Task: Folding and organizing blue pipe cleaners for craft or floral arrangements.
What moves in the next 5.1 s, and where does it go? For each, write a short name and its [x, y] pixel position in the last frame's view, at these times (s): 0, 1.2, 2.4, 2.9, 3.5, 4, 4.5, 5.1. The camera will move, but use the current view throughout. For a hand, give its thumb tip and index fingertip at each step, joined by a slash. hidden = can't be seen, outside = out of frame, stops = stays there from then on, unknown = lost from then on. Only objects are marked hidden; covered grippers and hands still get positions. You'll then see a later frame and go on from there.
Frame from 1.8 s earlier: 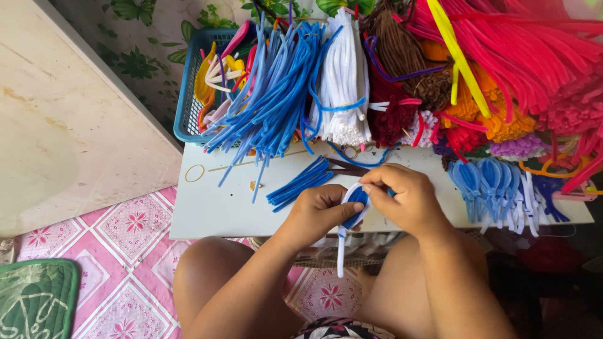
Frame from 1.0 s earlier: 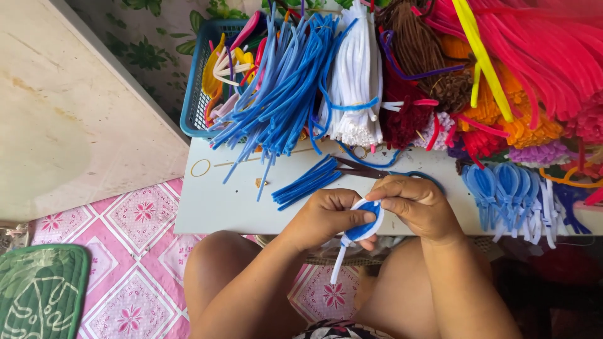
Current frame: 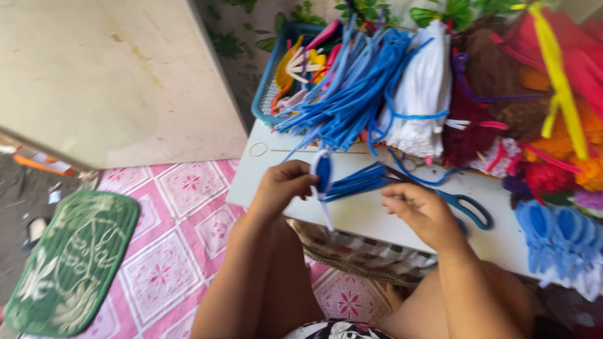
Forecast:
blue and white pipe cleaner petal: [322, 173] hidden hidden [283, 163] stops
long blue pipe cleaner: hidden hidden hidden [290, 177] [348, 240] [379, 213] [391, 201] [449, 84]
left hand: [316, 179]/[315, 177] [351, 99]/[348, 95] [339, 115]/[333, 114] [245, 192]/[250, 192] [264, 230]/[274, 213] [289, 188]/[295, 187] [291, 185]/[304, 181] [382, 151]/[378, 150]
right hand: [388, 201]/[383, 194] [423, 199]/[415, 195] [381, 180]/[375, 174] [344, 172]/[336, 167] [438, 263]/[449, 268] [475, 249]/[463, 241] [495, 226]/[480, 214] [485, 156]/[481, 154]

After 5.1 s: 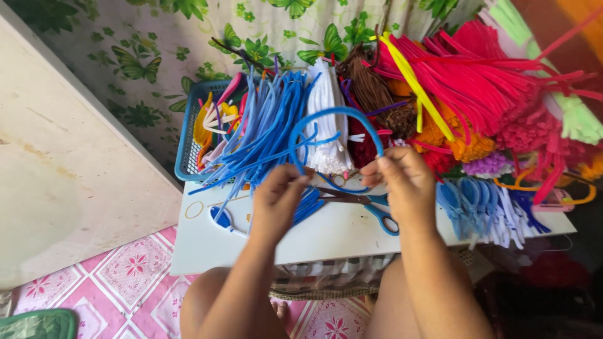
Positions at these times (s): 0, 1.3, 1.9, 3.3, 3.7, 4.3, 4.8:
long blue pipe cleaner: [334, 110] [291, 166] [293, 172] [298, 206] [275, 196] [279, 203] [317, 214]
short blue pipe cleaner: hidden hidden hidden hidden hidden [341, 221] [341, 234]
left hand: [302, 180]/[298, 179] [332, 199]/[330, 201] [331, 200]/[329, 201] [258, 186]/[268, 185] [255, 181]/[259, 183] [266, 186]/[268, 186] [317, 200]/[316, 203]
right hand: [383, 160]/[380, 158] [343, 210]/[341, 211] [339, 204]/[335, 208] [341, 225]/[340, 229] [311, 221]/[305, 217] [332, 214]/[332, 213] [325, 220]/[322, 216]

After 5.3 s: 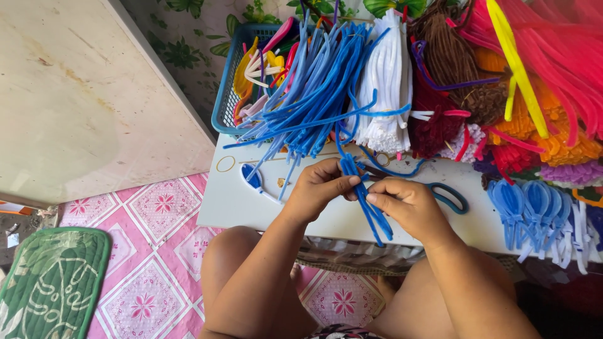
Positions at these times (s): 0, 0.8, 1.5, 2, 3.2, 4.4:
long blue pipe cleaner: [361, 193] [360, 186] [368, 196] [374, 204] [384, 195] [361, 235]
left hand: [358, 180]/[356, 180] [356, 171]/[353, 175] [366, 204]/[370, 202] [365, 202]/[372, 204] [384, 183]/[383, 186] [380, 224]/[375, 231]
right hand: [370, 194]/[370, 197] [362, 195]/[357, 203] [372, 212]/[378, 224] [385, 208]/[383, 212] [367, 200]/[367, 213] [378, 209]/[371, 209]

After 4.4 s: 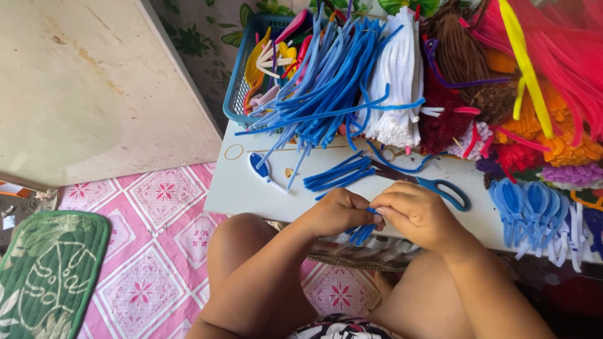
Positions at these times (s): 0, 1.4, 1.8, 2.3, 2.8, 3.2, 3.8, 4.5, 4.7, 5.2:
long blue pipe cleaner: [364, 227] [408, 265] [390, 224] [361, 176] [369, 187] [361, 179] [312, 145] [323, 154] [358, 178] [390, 208]
white pipe cleaner: hidden [498, 316] [394, 235] [407, 250] [407, 260] [393, 235] [377, 187] [391, 199] [388, 238] [396, 226]
left hand: [382, 216]/[377, 223] [413, 264]/[424, 262] [399, 225]/[402, 227] [371, 181]/[364, 195] [371, 188]/[379, 182] [360, 185]/[362, 178] [311, 150]/[310, 155] [325, 159]/[331, 153] [357, 179]/[359, 177] [386, 206]/[386, 204]
right hand: [381, 202]/[375, 201] [572, 337]/outside [407, 195]/[387, 186] [384, 208]/[385, 235] [380, 200]/[382, 230] [371, 201]/[372, 192] [462, 245]/[447, 228] [521, 225]/[496, 219] [462, 193]/[445, 186] [408, 183]/[398, 166]

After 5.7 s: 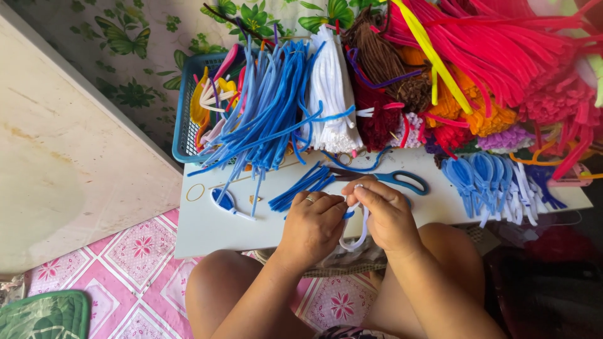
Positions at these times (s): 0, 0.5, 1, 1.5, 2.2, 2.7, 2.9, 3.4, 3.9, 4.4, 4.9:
long blue pipe cleaner: [349, 215] [380, 241] [372, 251] [363, 265] [356, 272] [351, 263] [344, 266] [345, 257] [346, 249] [349, 239] [350, 224]
white pipe cleaner: [358, 235] [392, 216] [388, 249] [387, 250] [444, 209] [397, 241] [379, 254] [367, 222] [377, 246] [347, 213] [340, 199]
left hand: [345, 215]/[347, 211] [379, 245]/[370, 257] [377, 254]/[355, 269] [374, 266]/[361, 279] [379, 257]/[378, 263] [368, 246]/[364, 253] [371, 249]/[372, 254] [363, 232]/[357, 236] [363, 236]/[359, 241] [353, 221]/[347, 226] [341, 202]/[336, 204]
right hand: [360, 189]/[346, 190] [435, 146]/[426, 147] [383, 256]/[381, 251] [381, 255]/[383, 257] [383, 249]/[393, 255] [379, 237]/[375, 238] [378, 237]/[372, 240] [371, 226]/[378, 238] [368, 229]/[366, 230] [364, 214]/[367, 215] [350, 207]/[349, 207]

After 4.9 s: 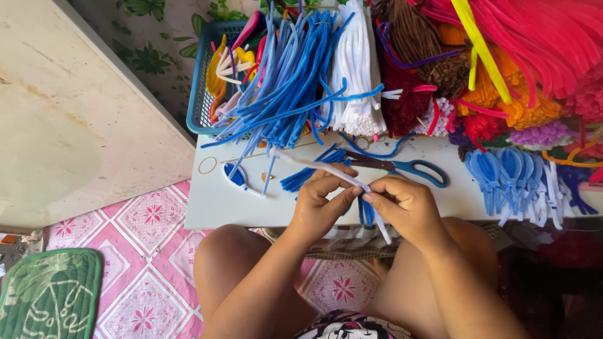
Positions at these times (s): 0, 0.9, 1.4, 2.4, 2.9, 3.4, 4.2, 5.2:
long blue pipe cleaner: [367, 211] [363, 204] [367, 197] [359, 205] [355, 223] [351, 243] [349, 250] [361, 233]
white pipe cleaner: [358, 185] [363, 186] [369, 181] [357, 190] [351, 222] [345, 256] [345, 263] [376, 222]
left hand: [360, 188]/[355, 190] [350, 204]/[348, 202] [357, 195]/[354, 200] [372, 210]/[372, 190] [346, 215]/[342, 221] [375, 246]/[380, 255] [386, 258]/[387, 265] [384, 221]/[387, 228]
right hand: [368, 193]/[367, 194] [368, 200]/[363, 204] [344, 219]/[330, 202] [344, 228]/[357, 253] [373, 213]/[382, 214] [378, 229]/[361, 217] [380, 224]/[371, 226] unknown

